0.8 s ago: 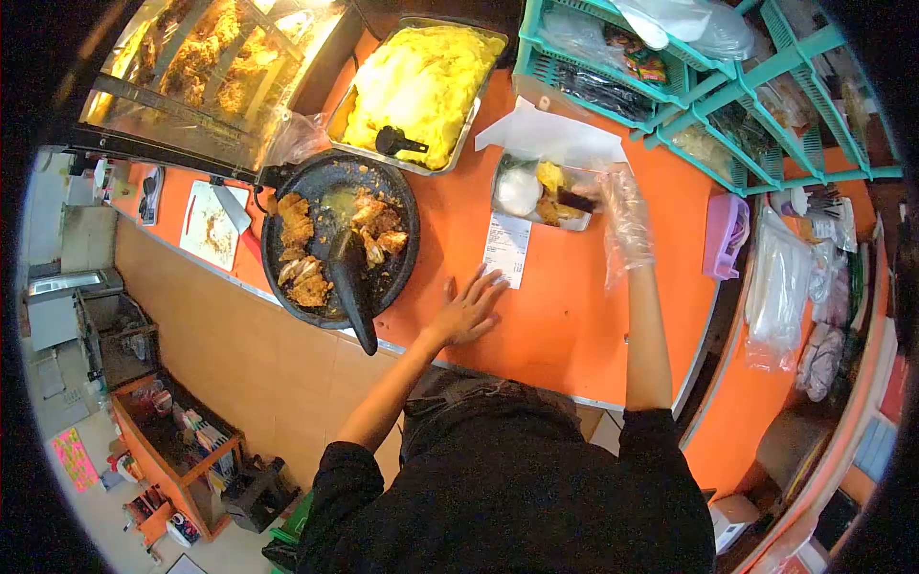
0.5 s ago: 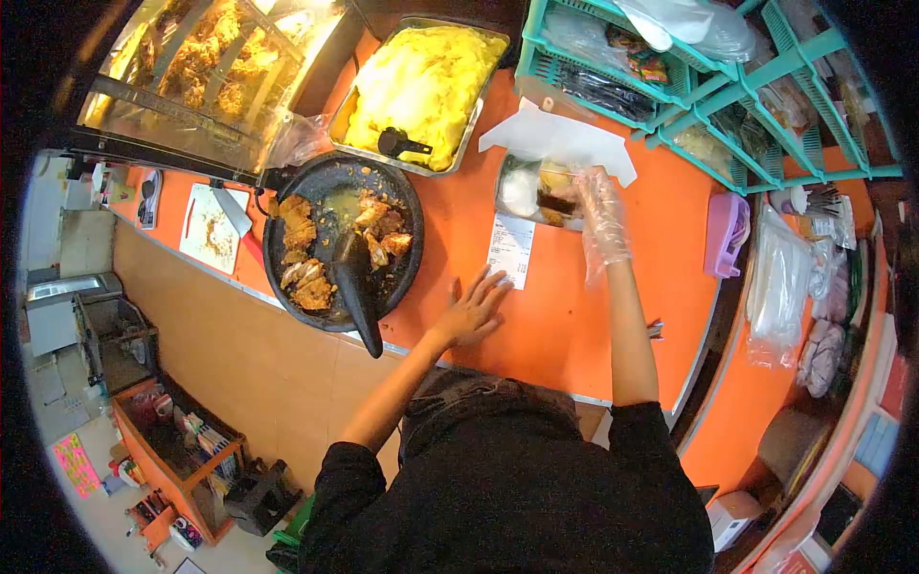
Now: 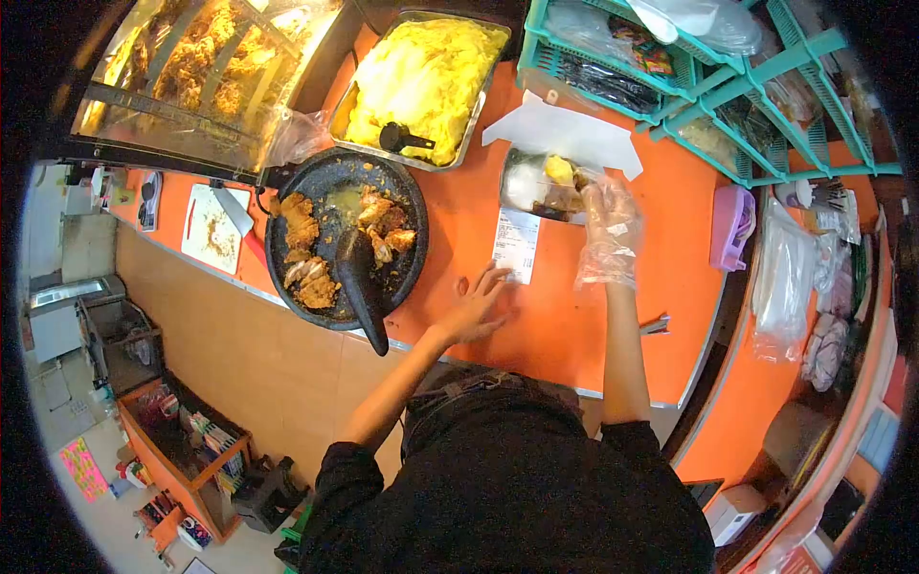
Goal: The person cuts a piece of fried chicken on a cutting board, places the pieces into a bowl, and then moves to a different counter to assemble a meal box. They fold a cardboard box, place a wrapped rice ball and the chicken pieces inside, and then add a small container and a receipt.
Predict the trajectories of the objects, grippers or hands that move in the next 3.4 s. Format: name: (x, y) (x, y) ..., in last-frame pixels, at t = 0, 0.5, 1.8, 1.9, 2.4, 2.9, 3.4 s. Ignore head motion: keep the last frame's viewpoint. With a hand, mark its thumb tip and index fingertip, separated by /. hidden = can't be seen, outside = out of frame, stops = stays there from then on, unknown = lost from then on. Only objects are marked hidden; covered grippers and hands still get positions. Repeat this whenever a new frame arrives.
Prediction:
white cardboard meal box: (550, 182) (550, 182) (604, 223) (617, 235) (643, 251) stops
paper receipt: (515, 245) (515, 245) (515, 245) (551, 232) (544, 256) (542, 271) (551, 275)
small metal stapler: (655, 326) (655, 326) (655, 326) (655, 326) (655, 326) (568, 275) (570, 253)
left hand: (506, 315)/(514, 277) (407, 323)/(435, 272) (516, 285)/(514, 266) (530, 265)/(541, 238) (542, 327)/(537, 285) (536, 357)/(532, 314) (611, 364)/(616, 326)
right hand: (590, 192)/(597, 181) (396, 228)/(414, 165) (678, 251)/(681, 247) (685, 271)/(690, 267) (727, 301)/(726, 298) (564, 292)/(573, 265) (710, 270)/(730, 236)

